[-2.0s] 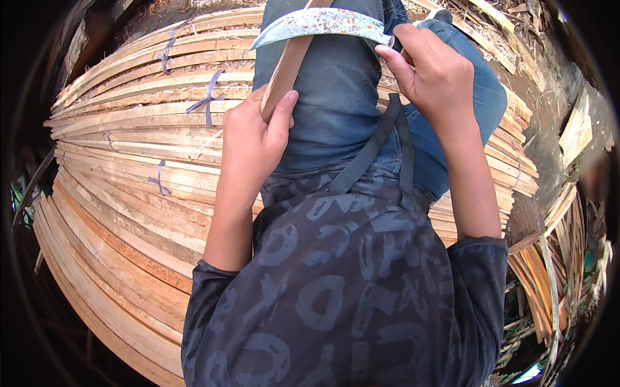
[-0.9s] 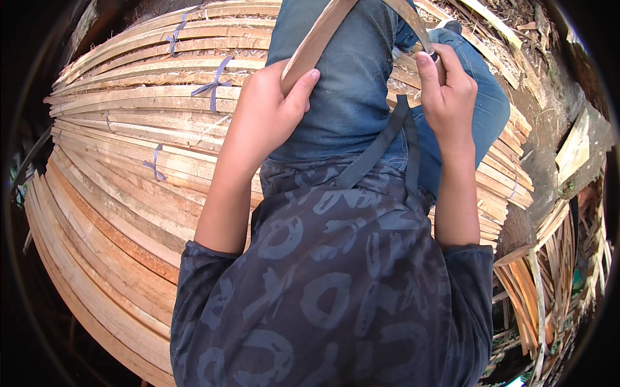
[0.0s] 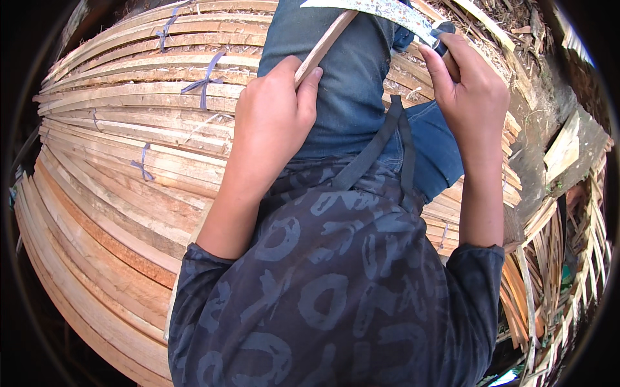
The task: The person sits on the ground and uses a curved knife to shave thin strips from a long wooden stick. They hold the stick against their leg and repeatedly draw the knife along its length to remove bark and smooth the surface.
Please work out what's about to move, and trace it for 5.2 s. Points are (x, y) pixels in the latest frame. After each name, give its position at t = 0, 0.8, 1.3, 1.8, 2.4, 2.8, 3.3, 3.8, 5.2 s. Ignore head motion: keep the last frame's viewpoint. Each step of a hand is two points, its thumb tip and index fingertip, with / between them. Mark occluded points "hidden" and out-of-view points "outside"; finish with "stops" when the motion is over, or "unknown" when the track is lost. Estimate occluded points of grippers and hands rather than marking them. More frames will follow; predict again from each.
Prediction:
curved knife with wooden handle: (399, 14) (409, 9) (411, 11) (555, 56) (402, 8) (510, 14) (443, 20) (452, 9) (435, 26)
long flat wooden stick: (337, 29) (342, 27) (339, 26) (342, 20) (338, 20) (346, 19) (339, 23) (347, 19) (338, 18)
right hand: (421, 50)/(440, 44) (422, 47)/(441, 46) (415, 44)/(437, 44) (545, 74)/(545, 80) (417, 34)/(434, 36) (509, 40)/(512, 48) (446, 40)/(454, 45) (443, 17)/(457, 29) (430, 46)/(434, 56)

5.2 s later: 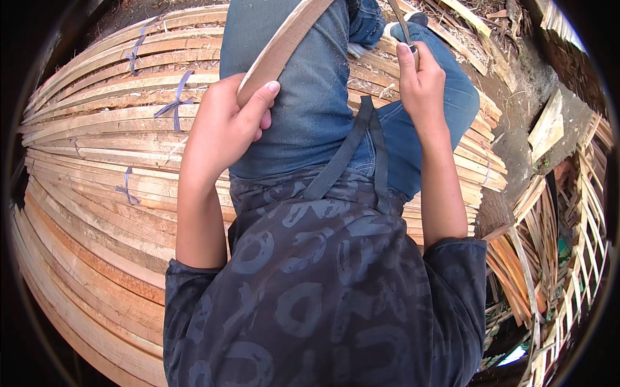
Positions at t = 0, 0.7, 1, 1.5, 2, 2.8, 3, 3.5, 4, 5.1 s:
curved knife with wooden handle: (402, 22) (327, 17) (349, 7) (385, 7) (310, 20) (330, 20) (386, 9) (379, 7) (453, 13) (392, 28)
long flat wooden stick: (295, 29) (290, 36) (295, 31) (296, 32) (286, 41) (287, 34) (292, 29) (295, 28) (289, 31) (307, 25)
left hand: (278, 84)/(269, 105) (280, 82)/(272, 100) (282, 80)/(270, 99) (286, 78)/(272, 98) (285, 78)/(273, 99) (280, 79)/(270, 100) (284, 76)/(272, 96) (286, 73)/(272, 96) (283, 78)/(271, 98) (261, 90)/(259, 81)
right hand: (396, 44)/(402, 53) (339, 48)/(365, 53) (367, 26)/(389, 31) (383, 18)/(400, 24) (332, 62)/(351, 43) (361, 56)/(360, 36) (390, 36)/(389, 18) (382, 37)/(381, 20) (448, 35)/(454, 28) (394, 66)/(378, 62)

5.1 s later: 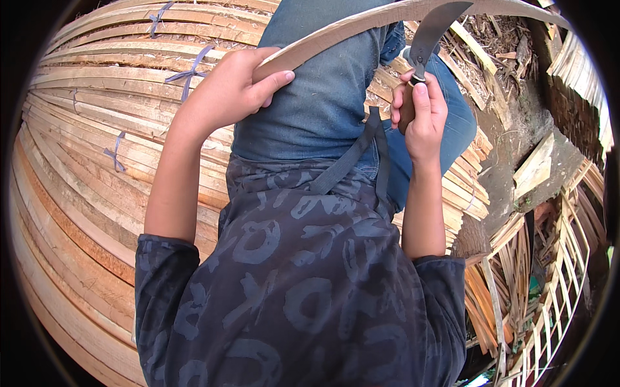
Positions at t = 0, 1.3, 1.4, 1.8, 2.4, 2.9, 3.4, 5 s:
curved knife with wooden handle: (422, 48) (355, 31) (360, 27) (375, 23) (379, 27) (383, 12) (365, 26) (369, 37)
long flat wooden stick: (349, 27) (356, 3) (358, 1) outside (358, 2) (350, 12) (351, 4) (338, 37)
left hand: (291, 74)/(287, 66) (302, 73)/(292, 74) (303, 73)/(293, 73) (307, 70)/(295, 70) (309, 68)/(297, 69) (307, 71)/(296, 67) (310, 64)/(299, 60) (293, 77)/(281, 73)
right hand: (416, 82)/(402, 75) (361, 53)/(393, 72) (364, 47)/(399, 66) (379, 34)/(419, 54) (374, 46)/(393, 65) (384, 36)/(412, 57) (374, 32)/(408, 50) (370, 56)/(388, 79)

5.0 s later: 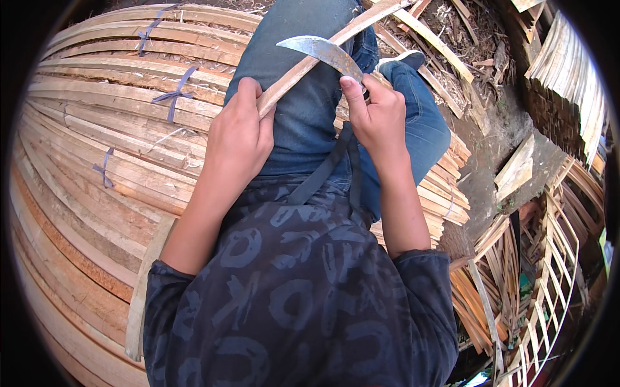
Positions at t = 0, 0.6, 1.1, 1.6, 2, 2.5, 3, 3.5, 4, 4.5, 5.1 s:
curved knife with wooden handle: (339, 60) (354, 50) (411, 33) (338, 56) (375, 40) (339, 49) (398, 37) (363, 51) (342, 44) (391, 22) (359, 37)
long flat wooden stick: (310, 62) (313, 57) (323, 51) (300, 62) (324, 48) (303, 56) (315, 44) (320, 44) (338, 28) (368, 23) (359, 30)
left hand: (269, 101)/(258, 97) (272, 97)/(259, 94) (278, 96)/(264, 92) (269, 92)/(256, 92) (271, 92)/(260, 89) (271, 90)/(257, 89) (272, 90)/(257, 87) (271, 88)/(257, 87) (269, 89)/(255, 88) (287, 81)/(271, 78) (282, 84)/(266, 78)
right hand: (339, 79)/(357, 98) (351, 66)/(386, 80) (403, 46)/(421, 69) (332, 70)/(369, 80) (364, 58)/(391, 71) (333, 68)/(366, 71) (372, 35)/(398, 47) (357, 65)/(374, 80) (349, 51)/(377, 61) (391, 31)/(403, 51) (361, 49)/(386, 57)

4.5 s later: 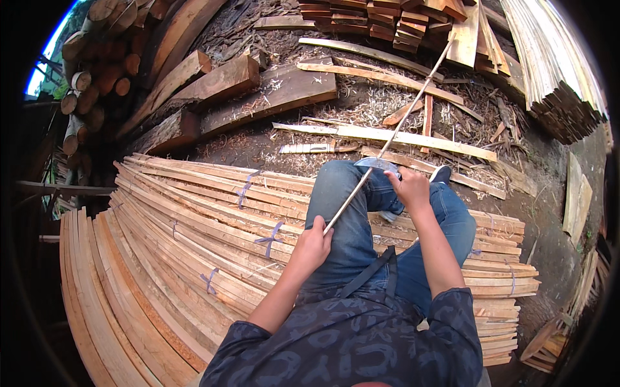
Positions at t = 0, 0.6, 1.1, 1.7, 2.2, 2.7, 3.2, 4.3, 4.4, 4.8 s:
curved knife with wooden handle: (384, 165) (368, 186) (386, 164) (383, 168) (379, 178) (403, 158) (377, 186) (454, 157) (438, 164) (379, 200)
right hand: (384, 173)/(402, 180) (372, 194)/(392, 191) (388, 173)/(407, 176) (391, 186)/(391, 192) (385, 199)/(387, 205) (399, 182)/(404, 181) (383, 207)/(386, 212) (444, 180)/(445, 185) (430, 188)/(431, 191) (373, 227)/(372, 227)

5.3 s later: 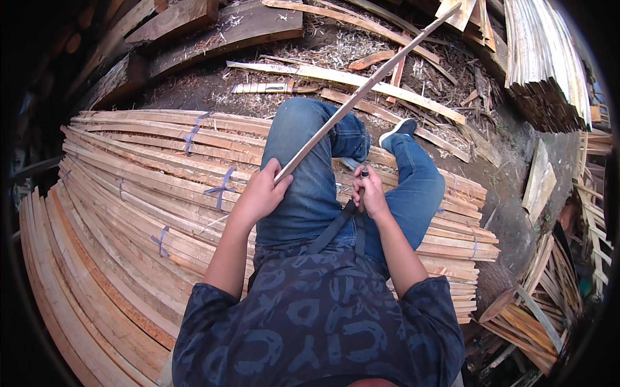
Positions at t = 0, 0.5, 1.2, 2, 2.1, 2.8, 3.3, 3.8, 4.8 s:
curved knife with wooden handle: (363, 169) (318, 149) (333, 132) (359, 116) (356, 114) (330, 128) (359, 108) (382, 104) (343, 115)
long flat wooden stick: (332, 122) (327, 125) (333, 122) (330, 123) (332, 120) (331, 119) (335, 120) (338, 115) (340, 106)
left hand: (290, 176)/(278, 177) (292, 177)/(280, 180) (291, 175)/(277, 176) (292, 176)/(281, 176) (292, 175)/(281, 175) (291, 177)/(279, 176) (295, 175)/(283, 172) (295, 178)/(290, 167) (293, 176)/(288, 172)
right hand: (358, 178)/(355, 175) (327, 163)/(336, 174) (337, 145)/(355, 160) (359, 124)/(380, 137) (356, 126)/(375, 140) (341, 132)/(362, 140) (361, 115)/(379, 127) (386, 116)/(395, 132) (344, 126)/(363, 132)

